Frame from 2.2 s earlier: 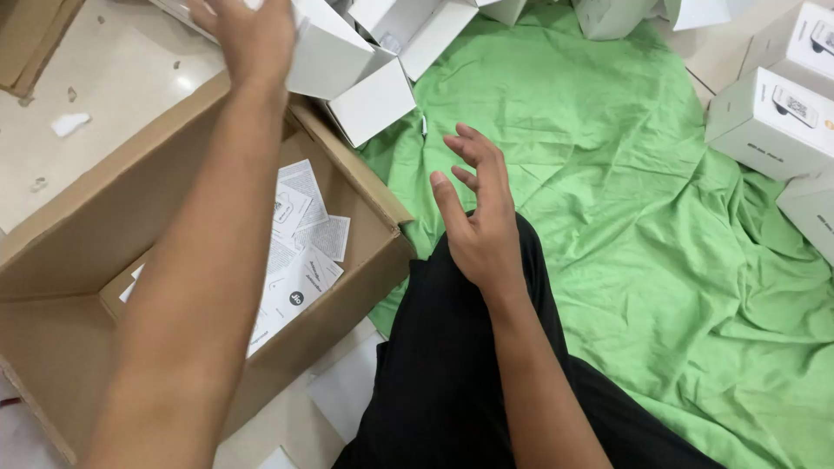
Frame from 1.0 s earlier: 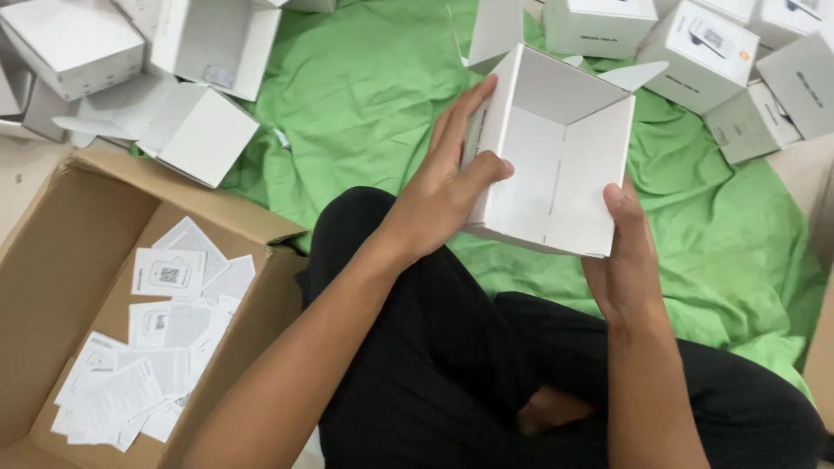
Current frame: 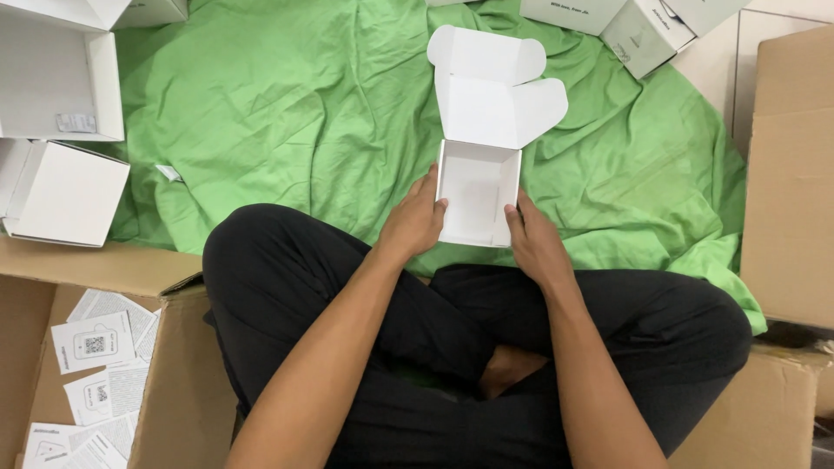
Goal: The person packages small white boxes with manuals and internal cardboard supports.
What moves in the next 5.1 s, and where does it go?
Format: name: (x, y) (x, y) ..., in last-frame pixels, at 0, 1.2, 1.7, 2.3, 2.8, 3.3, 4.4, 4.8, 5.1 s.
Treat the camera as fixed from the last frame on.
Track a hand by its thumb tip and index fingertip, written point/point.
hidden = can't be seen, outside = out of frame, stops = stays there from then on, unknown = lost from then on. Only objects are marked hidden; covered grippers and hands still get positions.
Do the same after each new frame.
white QR code leaflet: (94, 343) (94, 343) (94, 343) (94, 343) (94, 343) (94, 343) (94, 343) (94, 343) (94, 360)
left hand: (443, 200)/(431, 163) (453, 188)/(420, 146) (457, 185)/(436, 137) (462, 187)/(441, 142) (462, 188)/(442, 139) (451, 187)/(431, 133) outside outside (72, 397)/outside
right hand: (510, 204)/(514, 185) (499, 207)/(525, 166) (505, 204)/(546, 159) (512, 201)/(554, 160) (513, 201)/(550, 159) (512, 197)/(544, 158) (8, 361)/outside outside (12, 394)/outside

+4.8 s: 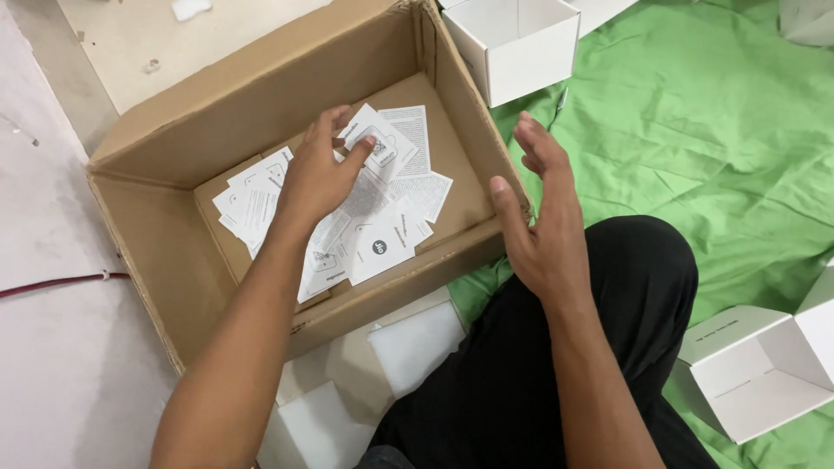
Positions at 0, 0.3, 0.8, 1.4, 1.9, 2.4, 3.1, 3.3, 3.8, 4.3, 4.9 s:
white QR code leaflet: (379, 141) (380, 143) (381, 136) (500, 166) (493, 171) (513, 163) (730, 229) (824, 274) hidden hidden hidden
white Jio warranty card: (387, 242) (387, 242) (387, 242) (387, 242) (389, 242) (410, 184) (766, 262) outside outside outside outside
left hand: (373, 139)/(344, 110) (389, 165)/(339, 125) (379, 135)/(369, 132) (416, 205)/(397, 170) (383, 271)/(365, 225) (405, 191)/(394, 183) (711, 233)/(690, 189) outside/(819, 244) outside (833, 434)/outside (818, 404)/(817, 393)
right hand: (499, 180)/(524, 125) (499, 179)/(518, 135) (495, 177)/(508, 140) (510, 179)/(510, 175) (498, 180)/(503, 177) (527, 177)/(520, 173) (774, 287)/(751, 242) outside outside outside (825, 468)/outside

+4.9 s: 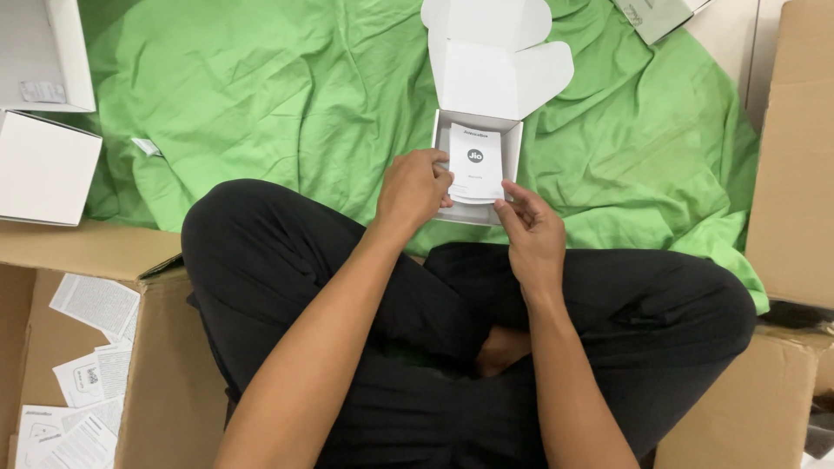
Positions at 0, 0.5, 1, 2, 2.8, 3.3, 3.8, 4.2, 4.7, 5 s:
white Jio warranty card: (474, 163) (469, 165) (469, 158) (478, 194) stops
left hand: (450, 175)/(451, 162) (447, 176)/(447, 160) (461, 205)/(466, 179) (486, 167)/(473, 136) (751, 229)/(747, 156) outside outside outside outside outside/(828, 300)
right hand: (498, 204)/(503, 184) (491, 202)/(494, 185) (475, 205)/(482, 183) (529, 188)/(541, 156) outside outside outside outside outside outside

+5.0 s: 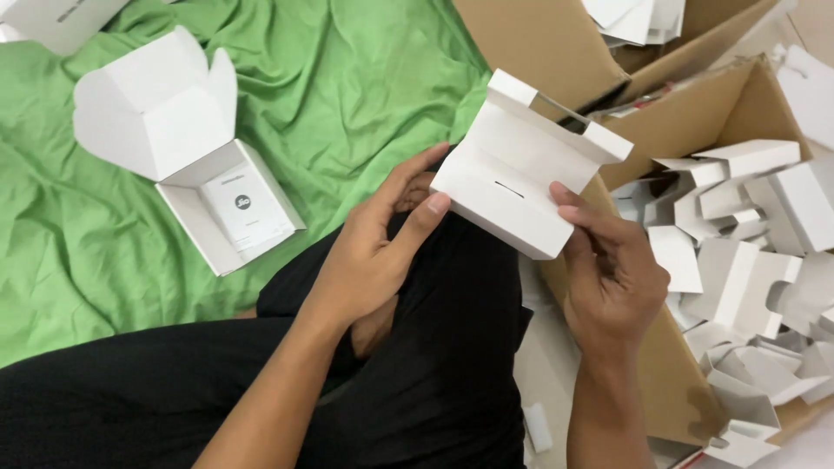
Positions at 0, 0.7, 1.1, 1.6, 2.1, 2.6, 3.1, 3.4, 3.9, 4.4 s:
white ridged cardboard insert: (524, 169) (185, 189) (173, 204) (186, 205) (214, 197) (188, 193) stops
left hand: (441, 197)/(443, 144) (167, 268)/(136, 213) (184, 245)/(159, 225) (196, 247)/(167, 225) (201, 233)/(188, 226) (199, 210)/(156, 184) (260, 126)/(271, 131) (341, 86)/(329, 39) (451, 30)/(460, 0) (514, 47)/(500, 22)
right hand: (574, 225)/(573, 210) (278, 196)/(262, 183) (233, 197)/(218, 185) (234, 197)/(231, 185) (233, 207)/(231, 193) (235, 201)/(229, 172) (303, 143)/(300, 89) (425, 100)/(437, 45) (550, 28)/outside outside

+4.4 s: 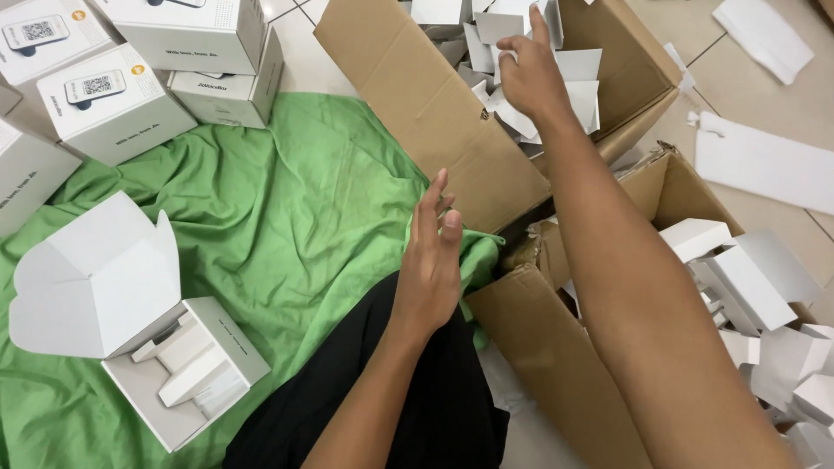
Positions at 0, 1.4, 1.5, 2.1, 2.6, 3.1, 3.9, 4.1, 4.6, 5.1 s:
white folding cardboard insert with printed icons: hidden (235, 252) (175, 309) outside (100, 451) (110, 449) (67, 445) (63, 442) (93, 421) (116, 366)
left hand: (451, 210)/(440, 172) (241, 328)/(126, 286) (146, 371)/(39, 321) outside outside outside outside outside outside (89, 451)/(28, 381)
right hand: (505, 56)/(501, 45) (409, 240)/(384, 219) (356, 270)/(332, 256) (200, 412)/(177, 411) (194, 415)/(176, 412) (199, 416)/(182, 412) (173, 414)/(154, 405) (162, 412)/(146, 402) (181, 379)/(162, 374) (172, 334)/(193, 332)

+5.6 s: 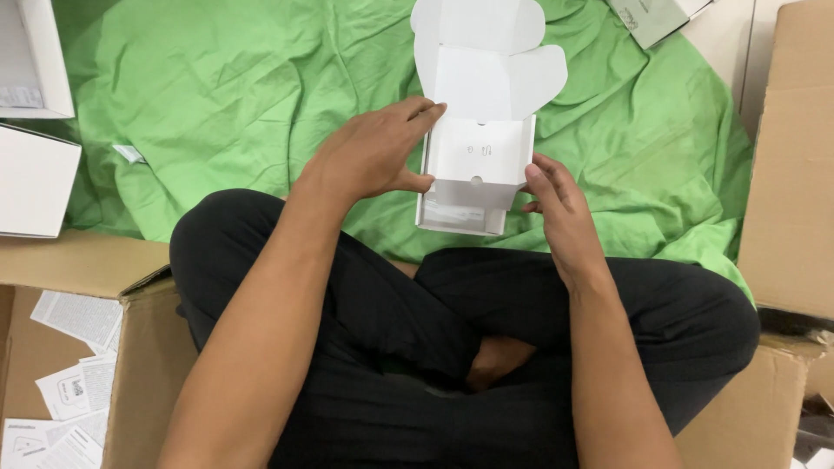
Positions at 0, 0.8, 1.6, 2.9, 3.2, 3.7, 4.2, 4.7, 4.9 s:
left hand: (431, 189)/(438, 104) (425, 183)/(435, 105) (430, 184)/(436, 105) (427, 183)/(436, 104) (427, 183)/(437, 106) (422, 179)/(438, 117) (429, 182)/(435, 143) (431, 169)/(438, 129) (428, 170)/(440, 130)
right hand: (532, 168)/(522, 155) (522, 164)/(521, 149) (504, 193)/(515, 123) (498, 189)/(508, 116) (496, 191)/(505, 123) (496, 193)/(504, 128) (492, 194)/(499, 155) (490, 186)/(497, 150) (486, 188)/(498, 150)

